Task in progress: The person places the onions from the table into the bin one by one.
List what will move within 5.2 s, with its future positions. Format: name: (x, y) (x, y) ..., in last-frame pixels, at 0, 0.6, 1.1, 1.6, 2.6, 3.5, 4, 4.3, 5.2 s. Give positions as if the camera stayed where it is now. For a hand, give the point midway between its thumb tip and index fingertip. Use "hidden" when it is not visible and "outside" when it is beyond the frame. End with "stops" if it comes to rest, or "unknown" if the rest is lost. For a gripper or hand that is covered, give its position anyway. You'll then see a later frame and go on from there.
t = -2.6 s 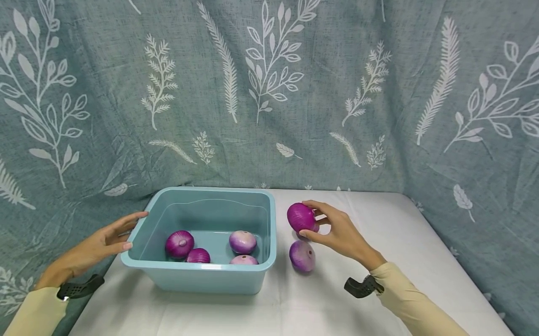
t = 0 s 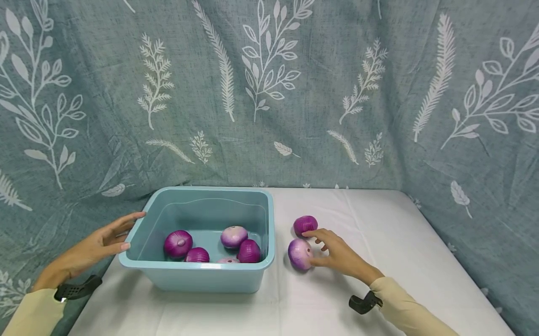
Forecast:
pale purple and white onion: (301, 255) (301, 255) (301, 253) (304, 242) (287, 216) (260, 218) (250, 257) stops
right hand: (309, 246) (308, 250) (308, 250) (311, 239) (295, 215) (271, 218) (283, 218) (300, 215) (308, 221)

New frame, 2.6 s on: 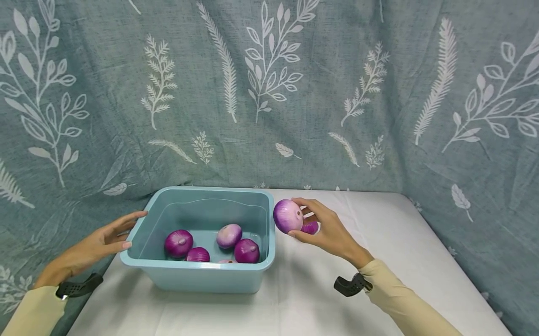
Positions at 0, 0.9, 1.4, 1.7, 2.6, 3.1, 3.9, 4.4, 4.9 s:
pale purple and white onion: (288, 217) (262, 219) (251, 258) stops
small dark purple onion: (310, 227) (310, 227) (310, 227) (310, 227) (307, 228) (306, 228) (306, 224) (301, 215) (292, 211)
right hand: (296, 216) (273, 219) (284, 219) (302, 216) (309, 222) (309, 223) (309, 219) (305, 211) (297, 208)

